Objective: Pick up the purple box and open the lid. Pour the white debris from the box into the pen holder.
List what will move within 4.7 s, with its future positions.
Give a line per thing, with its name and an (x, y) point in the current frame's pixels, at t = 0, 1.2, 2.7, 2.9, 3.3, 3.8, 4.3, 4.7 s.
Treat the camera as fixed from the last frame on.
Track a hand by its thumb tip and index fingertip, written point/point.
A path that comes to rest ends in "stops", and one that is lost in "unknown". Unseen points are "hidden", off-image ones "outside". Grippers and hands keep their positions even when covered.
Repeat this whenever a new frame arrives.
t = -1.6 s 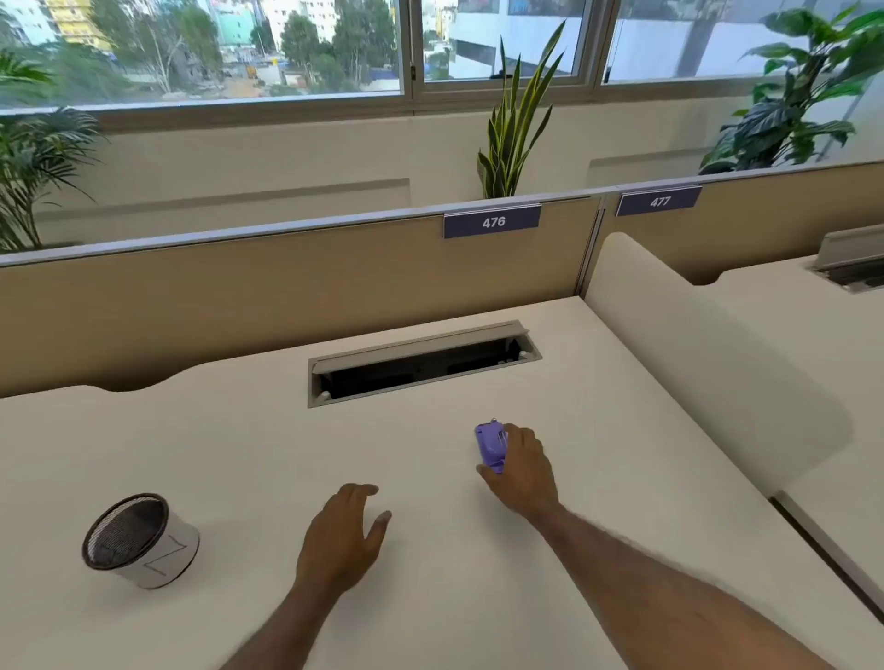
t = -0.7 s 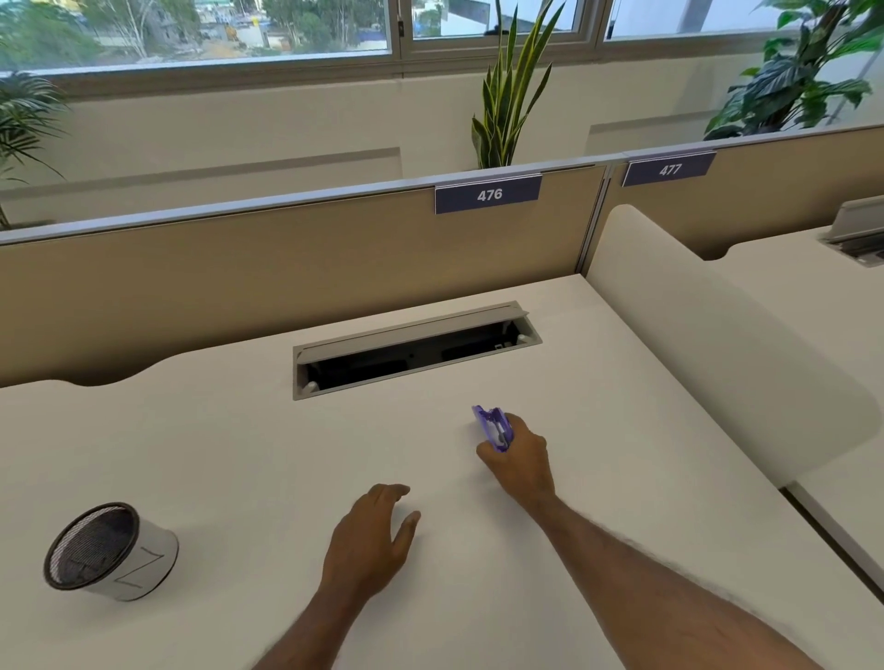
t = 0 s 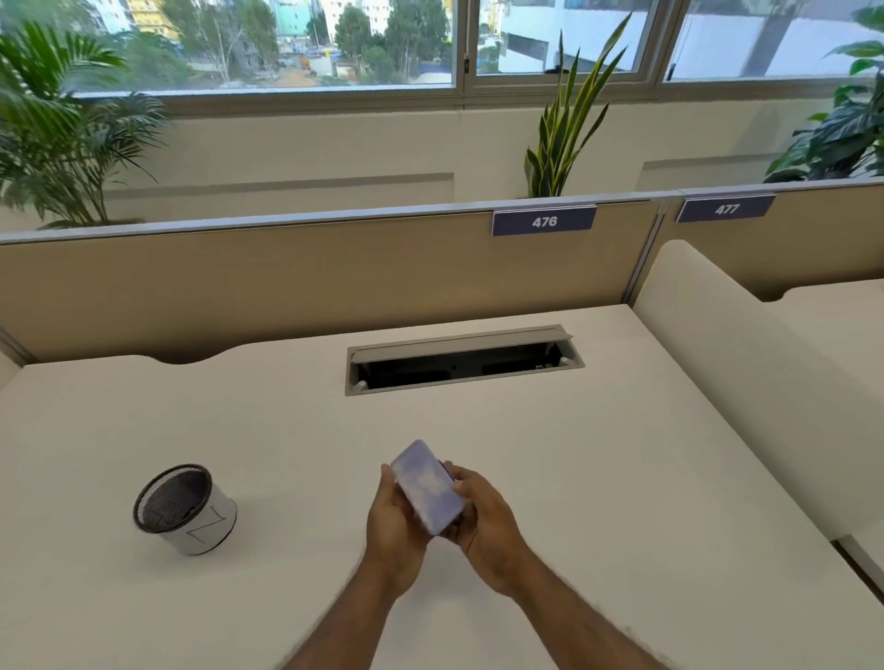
purple hole punch box: (428, 490) (265, 557) (200, 579) (196, 578) (195, 574) (191, 573) (140, 589) (125, 577)
translucent plastic lid: (427, 486) (265, 554) (180, 573) (182, 564) (193, 537) (229, 513) (292, 546) (310, 560)
white paper debris: hidden hidden hidden (189, 572) (196, 569) (191, 570) (138, 588) (122, 576)
left hand: (386, 468)/(435, 464) (212, 532)/(278, 507) (121, 565)/(209, 522) (121, 567)/(208, 524) (117, 567)/(195, 517) (113, 562)/(194, 519) (84, 570)/(137, 547) (63, 562)/(112, 539)
right hand: (455, 488)/(434, 477) (274, 530)/(271, 519) (219, 601)/(186, 585) (225, 590)/(192, 567) (229, 532)/(218, 519) (263, 517)/(260, 504) (316, 548)/(319, 534) (330, 559)/(337, 549)

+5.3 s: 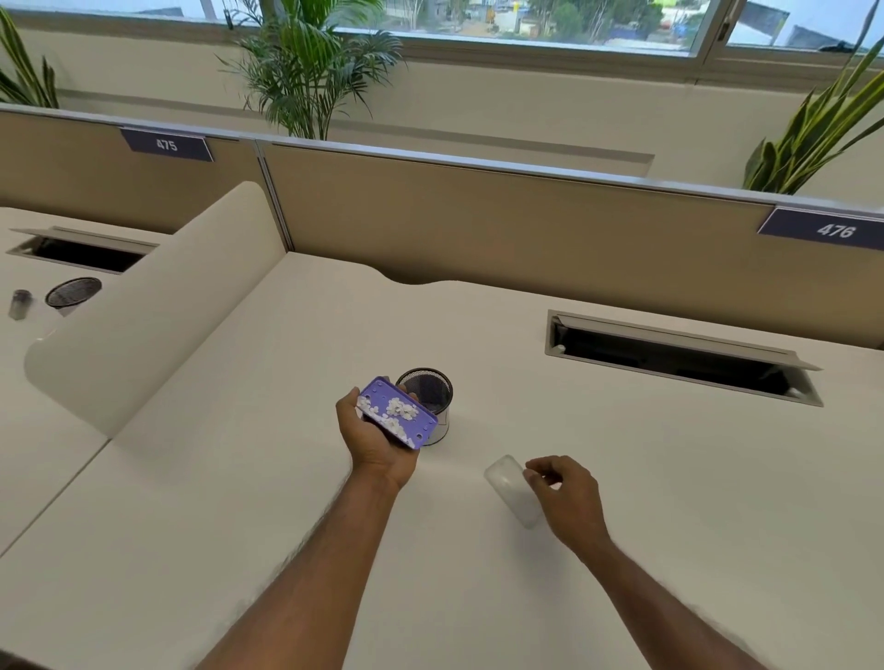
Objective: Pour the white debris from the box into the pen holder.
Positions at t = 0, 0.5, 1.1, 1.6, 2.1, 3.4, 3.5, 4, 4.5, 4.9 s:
purple hole punch box: (396, 413) (387, 358) (387, 349) (391, 352) (386, 350) (395, 356) stops
white paper debris: (395, 412) (385, 359) (385, 354) (396, 362) (386, 358) (405, 374) (406, 374) (404, 381) stops
left hand: (364, 387)/(391, 381) (351, 331)/(385, 332) (365, 325)/(403, 327) (363, 326)/(394, 328) (364, 323)/(392, 329) (371, 324)/(397, 332) (371, 325)/(398, 333) (371, 326)/(395, 334) (379, 325)/(405, 333) (379, 320)/(408, 331)
right hand: (531, 474)/(528, 469) (442, 378)/(440, 376) (395, 341)/(388, 338) (415, 341)/(411, 340) (408, 364)/(405, 361) (424, 356)/(414, 348) (420, 357)/(406, 348) (416, 370)/(412, 365) (407, 360)/(403, 347) (407, 357)/(397, 349)

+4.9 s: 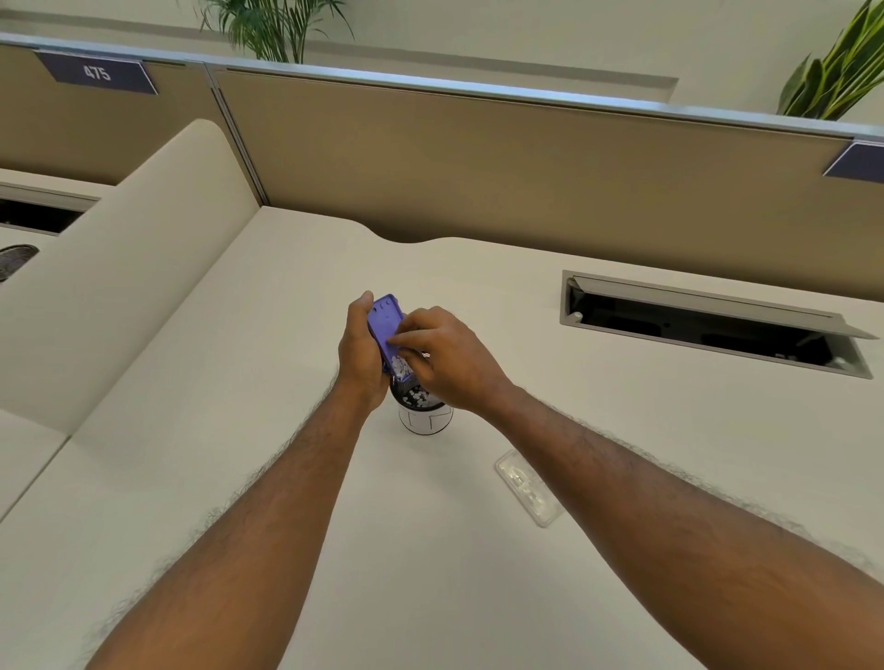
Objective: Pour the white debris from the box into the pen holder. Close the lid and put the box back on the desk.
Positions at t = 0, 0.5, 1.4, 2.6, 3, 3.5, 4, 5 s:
purple hole punch box: (388, 334) (394, 332) (420, 337) (448, 342) (423, 343) (406, 343) (401, 361) (448, 420)
translucent plastic lid: (529, 489) (529, 489) (529, 489) (529, 489) (529, 489) (529, 489) (529, 489) (546, 450)
white paper debris: (405, 373) (421, 398) stops
left hand: (368, 299)/(403, 309) (370, 297)/(397, 307) (427, 295)/(428, 314) (468, 345)/(458, 333) (433, 320)/(440, 326) (385, 297)/(419, 309) (358, 313)/(417, 325) (408, 369)/(464, 381)
right hand: (403, 346)/(391, 334) (416, 376)/(406, 372) (436, 381)/(413, 379) (448, 368)/(440, 361) (449, 371)/(433, 369) (448, 364)/(436, 364) (500, 410)/(498, 399) (527, 474)/(554, 419)

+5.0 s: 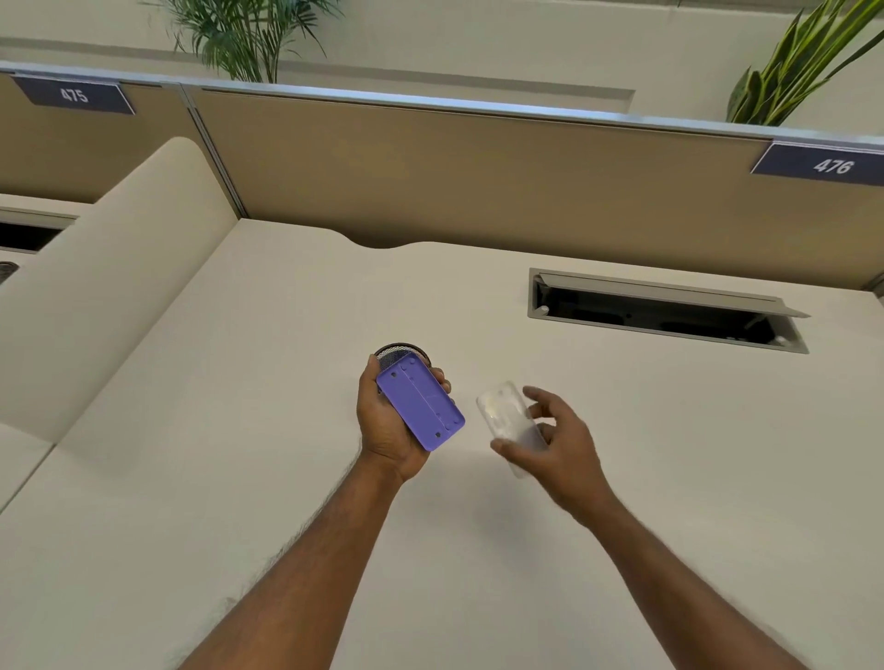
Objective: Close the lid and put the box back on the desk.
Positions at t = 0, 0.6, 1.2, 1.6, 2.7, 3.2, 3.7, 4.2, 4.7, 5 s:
purple hole punch box: (420, 401) (447, 414) (464, 421) (473, 422) (472, 421) (477, 419) (478, 415) (475, 419) (479, 419) (505, 407)
translucent plastic lid: (510, 423) (497, 370) (471, 421) (476, 419) (473, 418) (479, 416) (480, 412) (476, 414) (477, 402) hidden
left hand: (381, 356)/(433, 365) (400, 372)/(451, 376) (446, 397)/(487, 398) (457, 400)/(501, 401) (454, 384)/(482, 384) (444, 379)/(471, 379) (447, 373)/(470, 370) (448, 376)/(468, 380) (436, 377)/(487, 385) (487, 406)/(496, 392)
right hand: (493, 445)/(518, 396) (495, 380)/(488, 364) (452, 431)/(476, 387) (453, 427)/(481, 386) (470, 440)/(475, 387) (496, 447)/(494, 442) (499, 441)/(496, 434) (495, 431)/(493, 428) (508, 418)/(509, 430) (527, 402)/(523, 403)

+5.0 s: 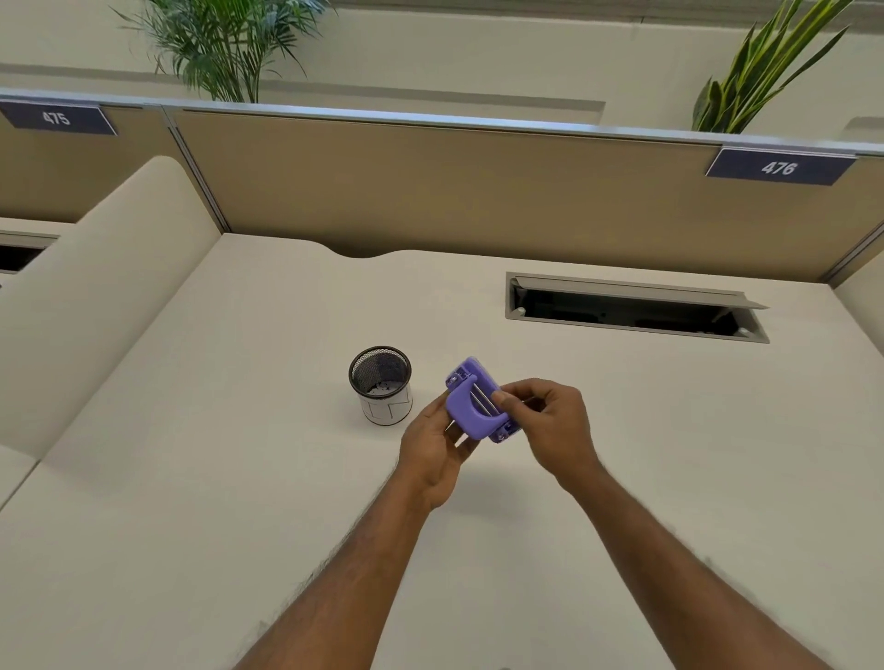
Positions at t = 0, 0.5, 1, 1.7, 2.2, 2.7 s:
purple hole punch box: (479, 401) (489, 411) (515, 428) (577, 446) (627, 435) (667, 431)
left hand: (463, 401)/(472, 387) (471, 403)/(472, 383) (505, 404)/(517, 402) (560, 419)/(561, 436) (592, 415)/(601, 424) (668, 415)/(646, 400)
right hand: (499, 395)/(496, 395) (509, 409)/(503, 407) (541, 402)/(529, 397) (603, 423)/(589, 431) (658, 448)/(647, 446) (690, 453)/(686, 452)

